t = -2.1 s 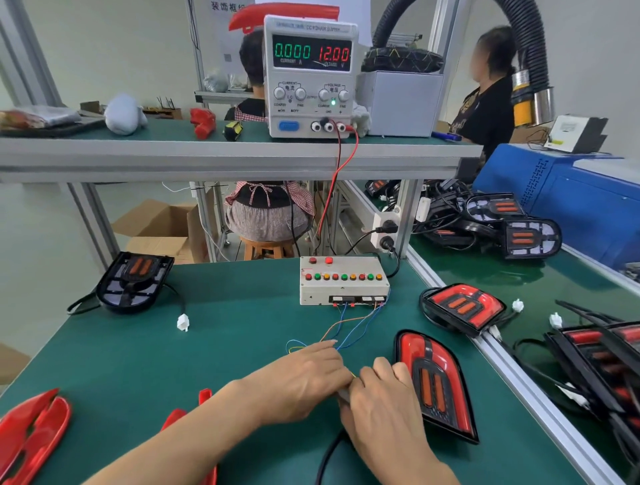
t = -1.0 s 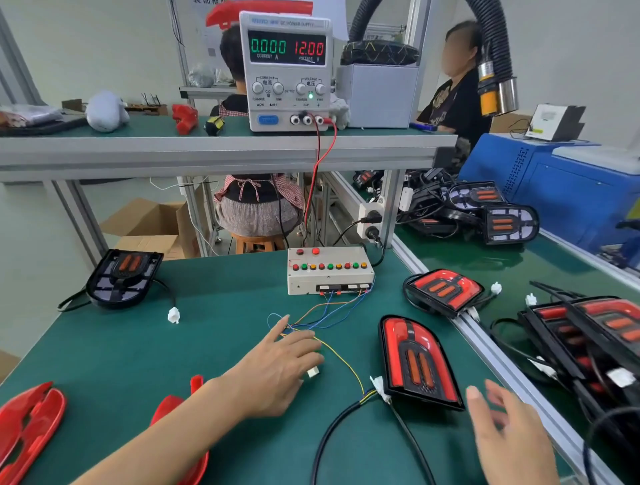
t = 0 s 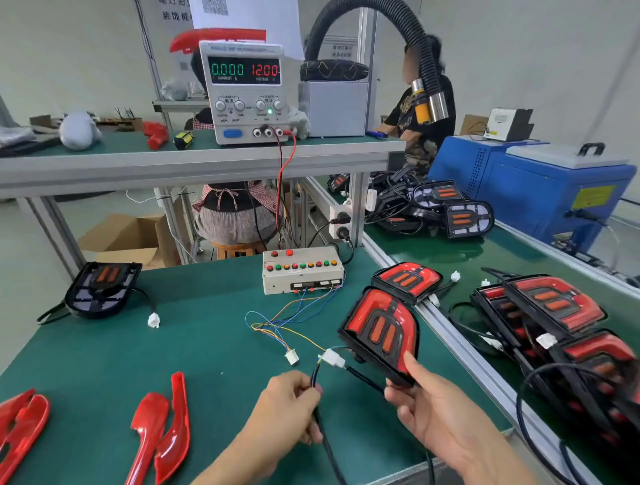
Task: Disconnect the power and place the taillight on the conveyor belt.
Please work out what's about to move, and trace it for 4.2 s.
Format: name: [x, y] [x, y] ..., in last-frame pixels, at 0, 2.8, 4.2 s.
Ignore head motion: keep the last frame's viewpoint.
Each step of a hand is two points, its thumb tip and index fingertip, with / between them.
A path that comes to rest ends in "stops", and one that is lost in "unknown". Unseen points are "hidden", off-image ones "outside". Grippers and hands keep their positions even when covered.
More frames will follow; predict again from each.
red and black taillight with cable: [381, 333] [580, 327] [638, 337]
left hand: [311, 397]/[316, 402] [530, 383]/[538, 355] [533, 344]/[522, 371]
right hand: [399, 359]/[381, 367] outside outside

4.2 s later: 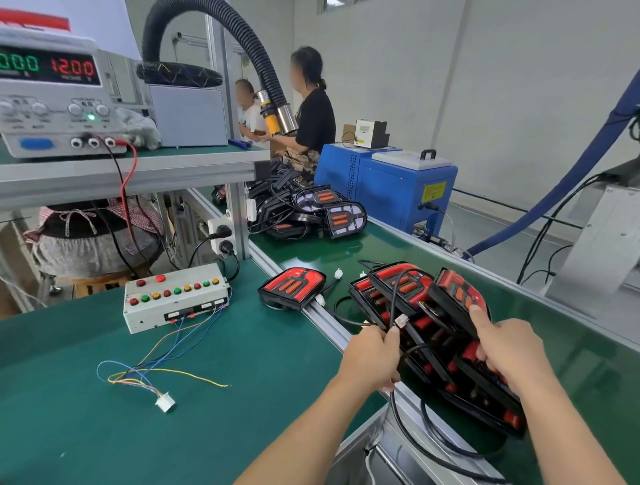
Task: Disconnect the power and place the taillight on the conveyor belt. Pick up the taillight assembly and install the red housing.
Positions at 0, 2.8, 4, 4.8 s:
black taillight assembly with orange strips and cable: hidden hidden [145, 430] [124, 482]

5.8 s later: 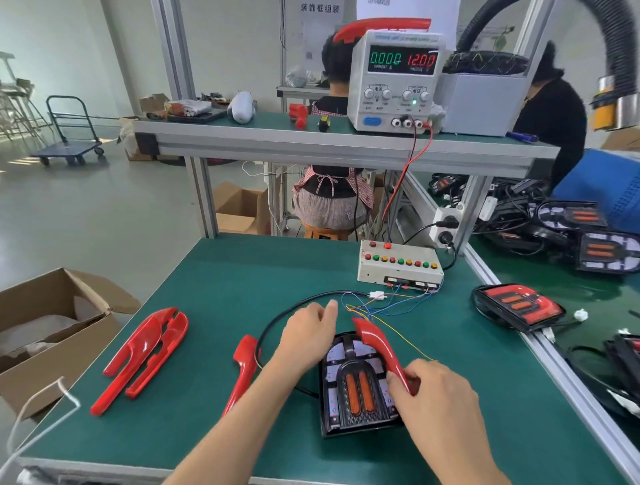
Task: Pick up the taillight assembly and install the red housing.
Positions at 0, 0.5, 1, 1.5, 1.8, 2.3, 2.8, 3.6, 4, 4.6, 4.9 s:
black taillight assembly with orange strips and cable: [357, 384] [360, 389] [358, 397] [358, 393] [358, 390] [360, 387] [358, 385] [363, 391] [370, 391] [374, 390] [375, 389]
curved red plastic housing piece: [383, 349] [381, 364] [379, 366] [377, 367] [378, 365] [378, 362] [377, 361] [381, 365] [390, 376] [395, 376] [395, 375]
left hand: [333, 298]/[325, 329] [366, 323]/[341, 342] [366, 323]/[345, 339] [362, 320]/[340, 328] [366, 320]/[345, 326] [364, 323]/[357, 335] [361, 322]/[350, 337] [376, 326]/[365, 331] [384, 315]/[376, 331] [377, 324]/[369, 329] [380, 319]/[374, 329]
right hand: [383, 369]/[401, 392] [372, 375]/[393, 389] [403, 397]/[396, 386] [393, 410]/[389, 387] [392, 411]/[384, 394] [393, 404]/[388, 385] [405, 400]/[392, 385] [398, 381]/[388, 391] [376, 332]/[372, 353] [374, 333]/[372, 347] [379, 331]/[373, 344]

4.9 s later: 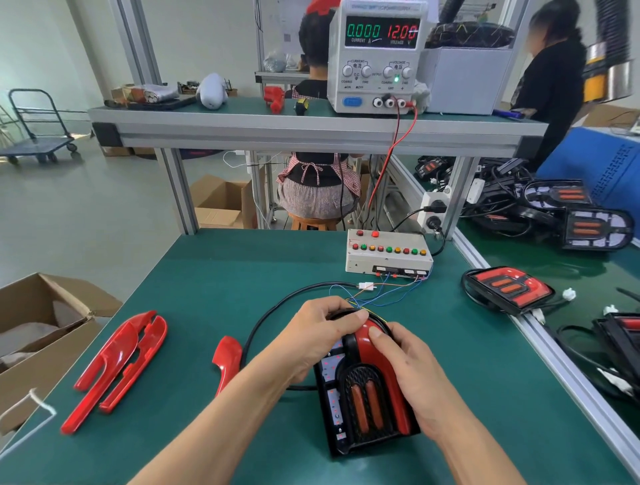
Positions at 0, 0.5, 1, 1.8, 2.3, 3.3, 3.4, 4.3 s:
black taillight assembly with orange strips and cable: [365, 387] [362, 387] [357, 380] [366, 373] [360, 374] [361, 374] [360, 374] [369, 372]
curved red plastic housing piece: [386, 371] [384, 372] [376, 356] [379, 349] [374, 349] [376, 350] [375, 349] [387, 347]
curved red plastic housing piece: [137, 362] [137, 362] [137, 362] [138, 351] [142, 347] [327, 359] [327, 358] [340, 368]
left hand: [368, 313]/[363, 324] [367, 322]/[360, 324] [350, 316]/[352, 320] [134, 373]/[130, 370] [144, 389]/[133, 384] [325, 369]/[320, 389] [330, 374]/[322, 398] [377, 400]/[346, 376]
right hand: [367, 327]/[361, 339] [365, 329]/[364, 345] [383, 385]/[373, 370] [385, 380]/[388, 376] [380, 379]/[385, 367] [387, 380]/[384, 372] [387, 380]/[385, 371] [411, 373]/[399, 361]

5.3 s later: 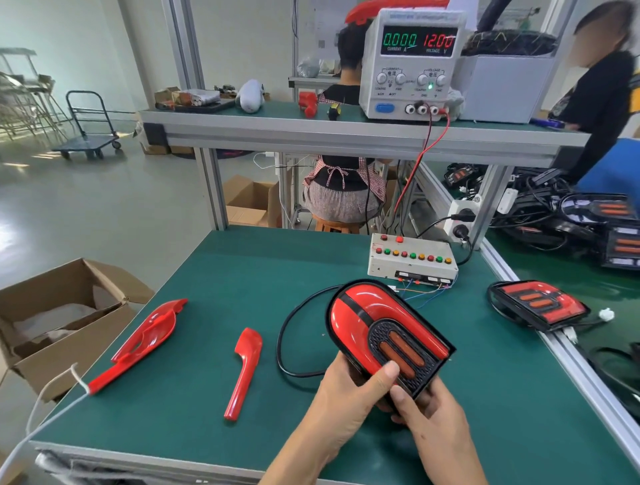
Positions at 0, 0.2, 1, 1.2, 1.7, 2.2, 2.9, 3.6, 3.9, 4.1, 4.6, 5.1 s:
black taillight assembly with orange strips and cable: [388, 339] [383, 342] [380, 345] [380, 346] [380, 346] [373, 350] [385, 372] [389, 374] [391, 373] [388, 373] [393, 371] [380, 360]
curved red plastic housing piece: [402, 315] [398, 317] [394, 322] [393, 323] [393, 323] [390, 329] [412, 368] [415, 372] [418, 373] [415, 373] [419, 371] [405, 349]
curved red plastic housing piece: [355, 341] [355, 349] [349, 353] [349, 354] [349, 356] [344, 361] [357, 374] [360, 375] [363, 374] [360, 373] [364, 367] [351, 356]
left hand: [395, 361]/[385, 359] [329, 319]/[354, 325] [325, 315]/[348, 314] [324, 317]/[346, 314] [323, 320]/[344, 315] [329, 314]/[345, 312] [372, 329]/[371, 320] [371, 346]/[376, 346] [372, 348]/[375, 352] [375, 356]/[375, 352] [375, 383]/[372, 365] [366, 366]/[361, 352]
right hand: [387, 397]/[395, 369] [387, 400]/[396, 365] [376, 410]/[386, 374] [374, 405]/[387, 368] [375, 409]/[386, 370] [393, 385]/[408, 370] [362, 322]/[359, 317] [367, 322]/[367, 317] [368, 335]/[370, 319] [365, 329]/[370, 317] [374, 321]/[377, 312] [406, 375]/[397, 365]

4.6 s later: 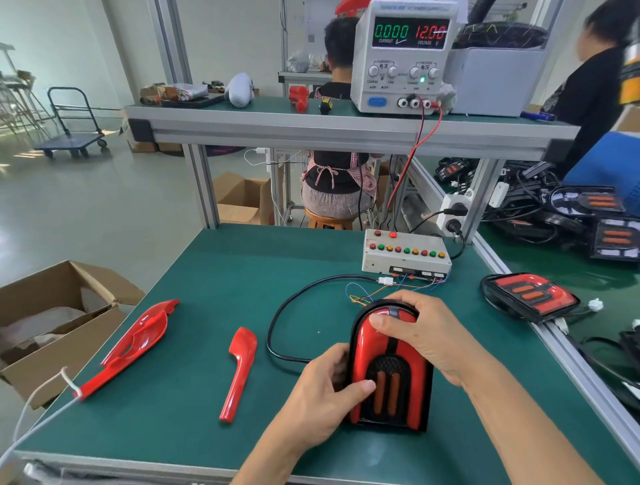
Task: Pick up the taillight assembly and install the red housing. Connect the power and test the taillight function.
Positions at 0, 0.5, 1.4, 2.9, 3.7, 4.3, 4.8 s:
black taillight assembly with orange strips and cable: [390, 367] [376, 357] [455, 417] [501, 386] stops
curved red plastic housing piece: [416, 366] [401, 344] [470, 391] [513, 370] stops
curved red plastic housing piece: [361, 364] [348, 353] [419, 418] hidden hidden [464, 395] [464, 395]
white test connector with colored wires: hidden hidden [388, 336] [388, 336] [390, 315] stops
left hand: [372, 379]/[368, 361] [363, 363]/[357, 349] [341, 309]/[331, 301] [392, 360]/[385, 385] [393, 299]/[387, 316] [397, 311]/[391, 319] [398, 314]/[394, 322]
right hand: [370, 317]/[372, 308] [403, 371]/[394, 361] [489, 426]/[471, 413] [395, 287]/[394, 306] [397, 325]/[400, 336] [396, 323]/[400, 329] [393, 319]/[398, 326]

